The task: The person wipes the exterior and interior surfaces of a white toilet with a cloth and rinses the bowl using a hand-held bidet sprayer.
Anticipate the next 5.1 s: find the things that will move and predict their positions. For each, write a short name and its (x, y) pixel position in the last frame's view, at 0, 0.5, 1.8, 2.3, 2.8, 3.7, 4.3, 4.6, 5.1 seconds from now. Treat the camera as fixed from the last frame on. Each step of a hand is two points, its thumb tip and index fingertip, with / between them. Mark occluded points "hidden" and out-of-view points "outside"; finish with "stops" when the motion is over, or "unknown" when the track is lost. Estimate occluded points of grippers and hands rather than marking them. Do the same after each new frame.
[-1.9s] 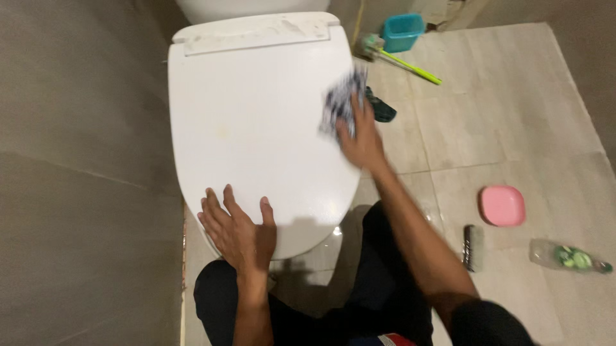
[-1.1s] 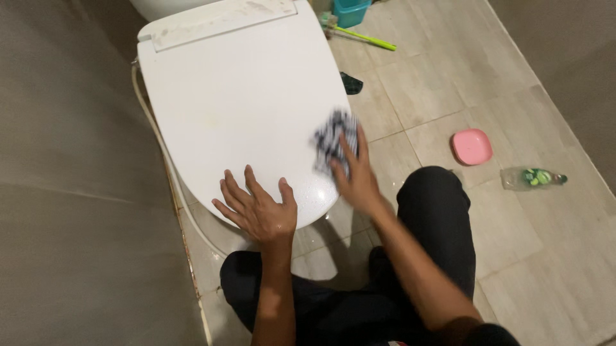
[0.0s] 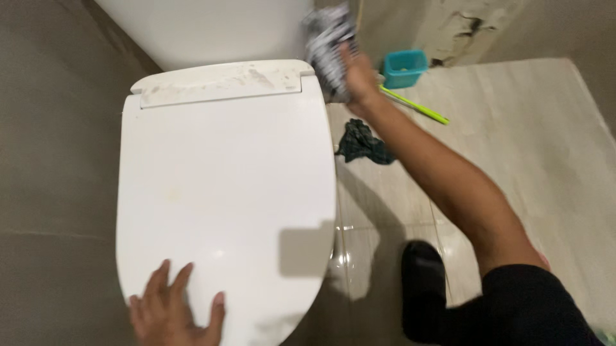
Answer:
white checkered cloth: (329, 48) (275, 15) hidden outside (262, 24) (292, 238) (308, 152) (300, 145) hidden
left hand: (220, 294)/(183, 267) outside/(138, 324) (154, 325)/(153, 303) (193, 293)/(165, 277) outside/(122, 343) (169, 321)/(138, 298) (160, 317)/(129, 297) (159, 322)/(131, 299) (168, 333)/(137, 309)
right hand: (343, 44)/(330, 53) (278, 14)/outside unknown

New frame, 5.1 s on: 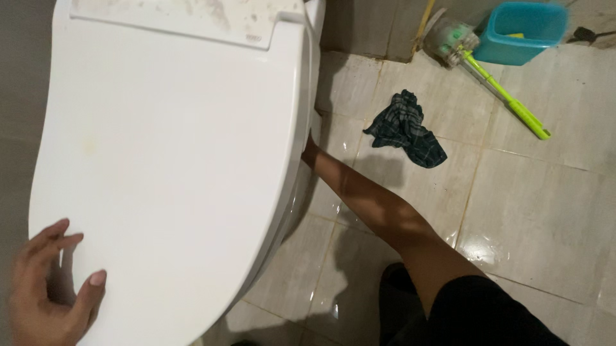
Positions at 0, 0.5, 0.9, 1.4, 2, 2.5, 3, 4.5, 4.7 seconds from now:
white checkered cloth: hidden hidden hidden (324, 145) (294, 144) (291, 112) (299, 114) (323, 134) (311, 181)
left hand: (103, 275)/(73, 247) (105, 267)/(76, 242) outside (313, 244)/(321, 224) (291, 249)/(289, 219) (289, 254)/(290, 223) (296, 254)/(293, 225) (303, 262)/(295, 232) (307, 261)/(295, 234)
right hand: (280, 111)/(264, 115) (268, 172)/(253, 172) (262, 181)/(251, 175) (303, 161)/(298, 151) (279, 169)/(279, 156) (283, 133)/(280, 115) (275, 137)/(280, 123) (320, 142)/(298, 131) (304, 204)/(297, 183)

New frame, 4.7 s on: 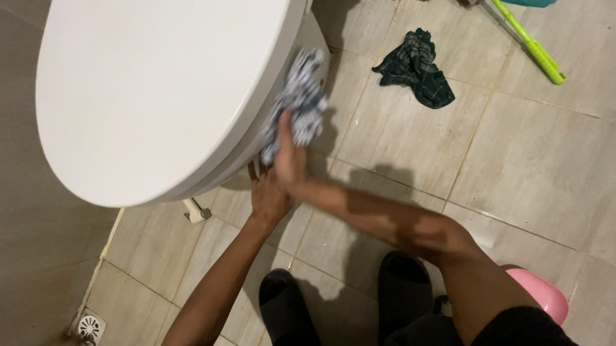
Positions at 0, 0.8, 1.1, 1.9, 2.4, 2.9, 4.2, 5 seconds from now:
white checkered cloth: (299, 101) (277, 120) (321, 51) (308, 59) (294, 124) (250, 174) (115, 140) (146, 125)
left hand: (295, 190)/(286, 164) (307, 194)/(297, 165) (309, 191)/(299, 163) (318, 191)/(304, 168) (329, 189)/(320, 167) (315, 198)/(308, 183) (115, 150)/(109, 135) (130, 139)/(141, 110)
right hand: (288, 118)/(288, 106) (257, 137)/(253, 146) (310, 56)/(299, 52) (286, 72)/(273, 63) (254, 184)/(254, 153) (252, 193)/(240, 181) (232, 187)/(216, 184) (267, 194)/(257, 192)

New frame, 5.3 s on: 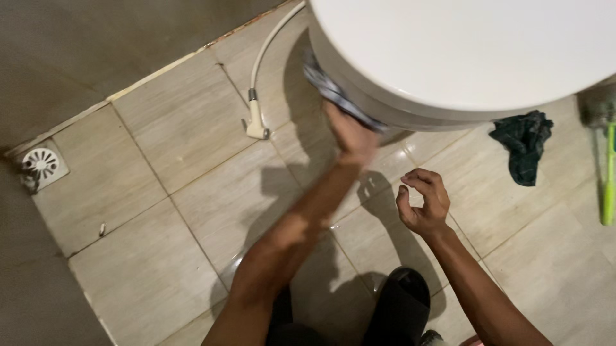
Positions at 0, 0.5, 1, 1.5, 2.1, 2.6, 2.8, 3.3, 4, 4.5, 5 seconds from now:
white checkered cloth: (335, 94) (330, 105) (325, 114) (339, 118) (342, 115) (400, 122) (384, 136) (402, 175) (404, 182) (407, 206) (373, 200)
left hand: (325, 96)/(343, 71) (350, 85)/(323, 65) (369, 121)/(331, 107) (362, 124)/(322, 115) (361, 117)/(321, 106) (351, 101)/(371, 88) (342, 109)/(364, 100) (386, 156)/(408, 154) (368, 170)/(381, 162) (398, 201)/(409, 193) (386, 180)/(410, 190)
right hand: (404, 183)/(407, 178) (408, 187)/(411, 182) (399, 182)/(402, 173) (395, 178)/(399, 165) (404, 175)/(410, 158) (426, 171)/(438, 156) (432, 165)/(445, 152) (442, 166)/(418, 145) (420, 174)/(427, 177) (422, 220)/(400, 170) (386, 185)/(382, 173)

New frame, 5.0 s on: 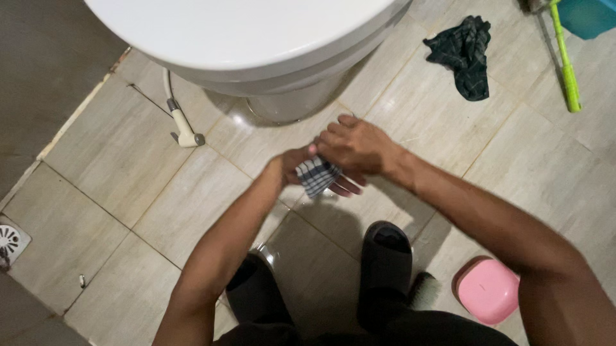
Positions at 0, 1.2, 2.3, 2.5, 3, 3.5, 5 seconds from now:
white checkered cloth: (318, 174) (351, 149) (341, 138) (341, 150) (333, 141) (341, 138) outside
left hand: (320, 151)/(355, 155) (357, 138)/(345, 128) (328, 158)/(331, 138) (325, 166)/(328, 151) (321, 130)/(321, 124) (336, 164)/(321, 148) (346, 54)/(320, 22)
right hand: (327, 156)/(319, 144) (337, 163)/(341, 157) (348, 154)/(348, 130) (349, 161)/(353, 138) (343, 147)/(341, 131) (361, 133)/(369, 122) outside

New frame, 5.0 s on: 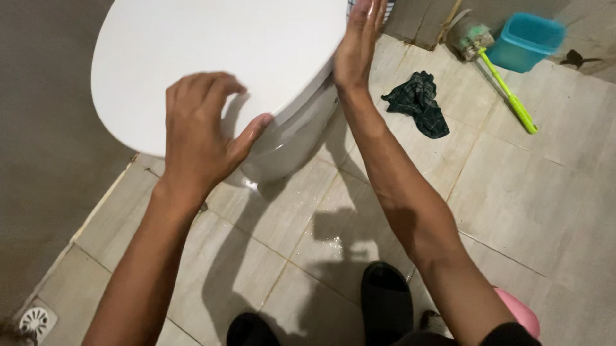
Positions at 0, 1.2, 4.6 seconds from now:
white checkered cloth: (377, 10) (377, 31) outside
white toilet lid: (221, 53) (232, 56) outside
left hand: (264, 114)/(238, 95) (222, 159)/(198, 115) unknown
right hand: (363, 13)/outside (354, 66)/(381, 25) (325, 42)/outside

